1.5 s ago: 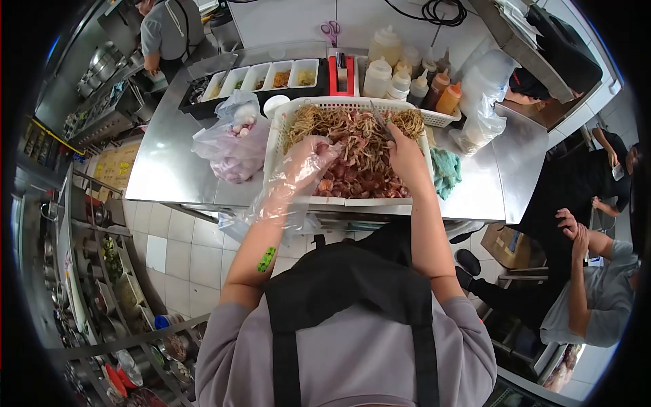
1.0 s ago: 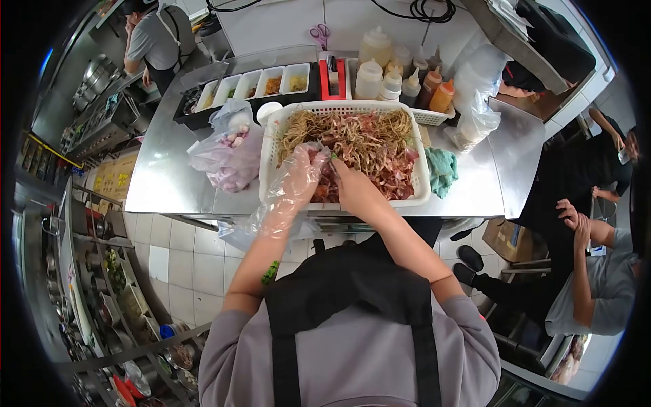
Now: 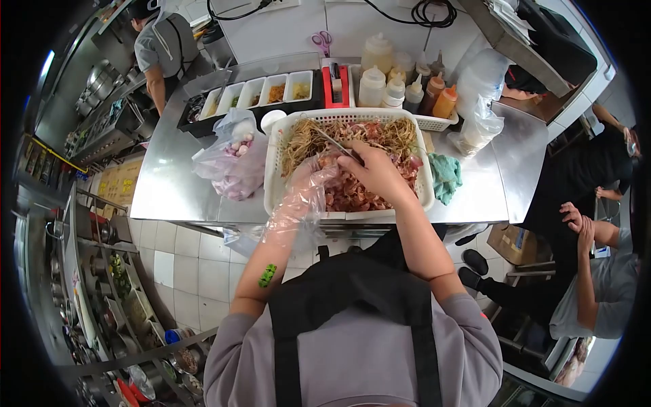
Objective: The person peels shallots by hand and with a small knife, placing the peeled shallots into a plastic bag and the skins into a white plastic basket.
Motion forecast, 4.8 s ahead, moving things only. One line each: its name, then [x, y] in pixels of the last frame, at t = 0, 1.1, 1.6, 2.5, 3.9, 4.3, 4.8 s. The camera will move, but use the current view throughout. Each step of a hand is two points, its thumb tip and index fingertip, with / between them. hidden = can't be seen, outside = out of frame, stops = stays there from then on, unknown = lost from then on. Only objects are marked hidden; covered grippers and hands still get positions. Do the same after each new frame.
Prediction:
small paring knife: [343, 149] [339, 166] [338, 161] [344, 147] [337, 166] [333, 157] hidden
left hand: [332, 167]/[338, 160] [315, 162]/[321, 150] [323, 161]/[328, 153] [329, 157]/[337, 150] [319, 164]/[325, 154] [325, 162]/[331, 154] [316, 159]/[321, 149]
right hand: [343, 158]/[345, 149] [336, 174]/[334, 151] [337, 167]/[336, 151] [347, 154]/[350, 158] [336, 174]/[336, 152] [334, 163]/[335, 152] [361, 152]/[361, 135]

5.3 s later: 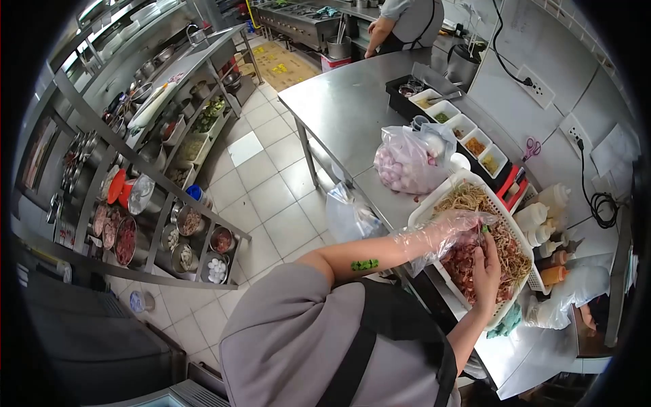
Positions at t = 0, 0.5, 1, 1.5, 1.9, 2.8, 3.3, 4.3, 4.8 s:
left hand: [475, 221]/[480, 221] [479, 232]/[483, 233] [477, 232]/[481, 229] [477, 230]/[480, 225] [475, 235]/[479, 218] [475, 234]/[478, 223] [476, 230]/[479, 220] stops
right hand: [480, 248]/[484, 234] [479, 251]/[485, 236] [482, 255]/[492, 242] [483, 255]/[493, 241] [486, 258]/[498, 242] [494, 249]/[503, 236] [481, 253]/[488, 239] [483, 254]/[492, 238] [486, 248]/[493, 234]

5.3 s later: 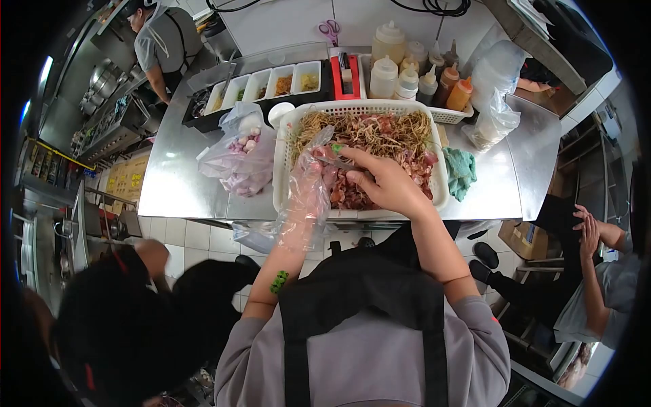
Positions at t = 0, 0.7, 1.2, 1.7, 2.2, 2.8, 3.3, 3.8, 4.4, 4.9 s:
small paring knife: [346, 166] [344, 162] [345, 162] [346, 163] [347, 163] [355, 156] hidden hidden [348, 162] [347, 159]
left hand: [317, 164]/[318, 150] [330, 162]/[327, 149] [320, 162]/[320, 157] [331, 160]/[332, 149] [329, 163]/[328, 147] [325, 159]/[321, 145] [315, 159]/[316, 143] [316, 158]/[320, 142] [327, 163]/[325, 149] [334, 163]/[330, 150]
right hand: [351, 177]/[343, 153] [348, 178]/[342, 156] [335, 166]/[331, 151] [356, 159]/[354, 148] [351, 171]/[345, 150] [359, 167]/[351, 149] [352, 163]/[348, 147] [366, 151]/[364, 135] [354, 171]/[346, 153] [355, 167]/[348, 153]

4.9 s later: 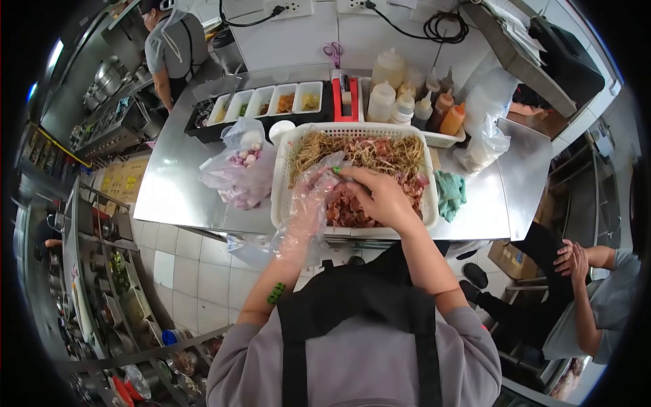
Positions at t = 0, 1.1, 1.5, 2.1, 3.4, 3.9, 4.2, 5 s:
small paring knife: [344, 179] [344, 181] hidden hidden [350, 181] [372, 164] [347, 183] [346, 181]
left hand: [331, 183]/[328, 170] [322, 179]/[325, 170] [330, 186]/[330, 177] [325, 183]/[331, 168] [335, 178]/[331, 164] [325, 179]/[324, 165] [317, 175]/[321, 162] [327, 177]/[324, 163]
right hand: [351, 187]/[345, 174] [351, 192]/[346, 176] [345, 188]/[339, 175] [356, 181]/[352, 169] [354, 191]/[348, 177] [377, 173]/[378, 155] [350, 196]/[348, 174] [353, 190]/[346, 175]

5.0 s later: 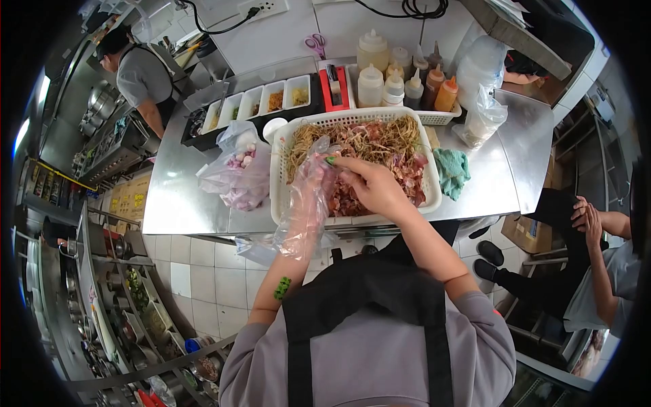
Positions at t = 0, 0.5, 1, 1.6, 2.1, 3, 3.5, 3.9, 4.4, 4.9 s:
small paring knife: [339, 169] [349, 165] [337, 167] hidden hidden hidden [339, 171] [334, 173] [350, 161] [345, 168]
shallot: [322, 163] [327, 162] [322, 165] [328, 166] [319, 167] [311, 171] [322, 163] [320, 166] [328, 165] [329, 165]
right hand: [346, 177]/[338, 162] [354, 176]/[350, 157] [344, 180]/[334, 163] [351, 167]/[347, 155] [365, 162]/[367, 153] [377, 160]/[374, 144] [347, 183]/[342, 162] [340, 182]/[332, 167] [353, 168]/[349, 153] [348, 181]/[344, 160]

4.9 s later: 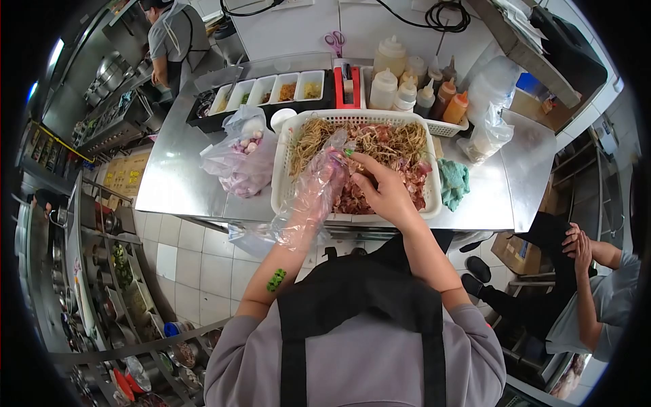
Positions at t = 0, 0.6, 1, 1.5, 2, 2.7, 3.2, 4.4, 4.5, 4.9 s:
small paring knife: [354, 165] [360, 159] [351, 168] [375, 149] [346, 166] [354, 163] [356, 165] [356, 167] [360, 165] [375, 163]
shallot: [337, 160] [338, 160] [336, 160] [335, 162] [330, 155] [342, 159] [340, 160] [344, 162] [345, 166] [283, 114]
left hand: [329, 165]/[331, 151] [334, 165]/[336, 149] [333, 167]/[331, 148] [331, 164]/[329, 144] [321, 159]/[332, 150] [331, 161]/[340, 151] [330, 164]/[336, 152] [338, 167]/[344, 150] [339, 169]/[344, 150] [273, 116]/[280, 98]
right hand: [355, 178]/[354, 157] [361, 167]/[360, 153] [356, 178]/[351, 161] [381, 160]/[379, 144] [351, 180]/[348, 160] [353, 171]/[353, 156] [357, 176]/[354, 155] [359, 176]/[355, 158] [360, 173]/[357, 157] [380, 165]/[377, 151]

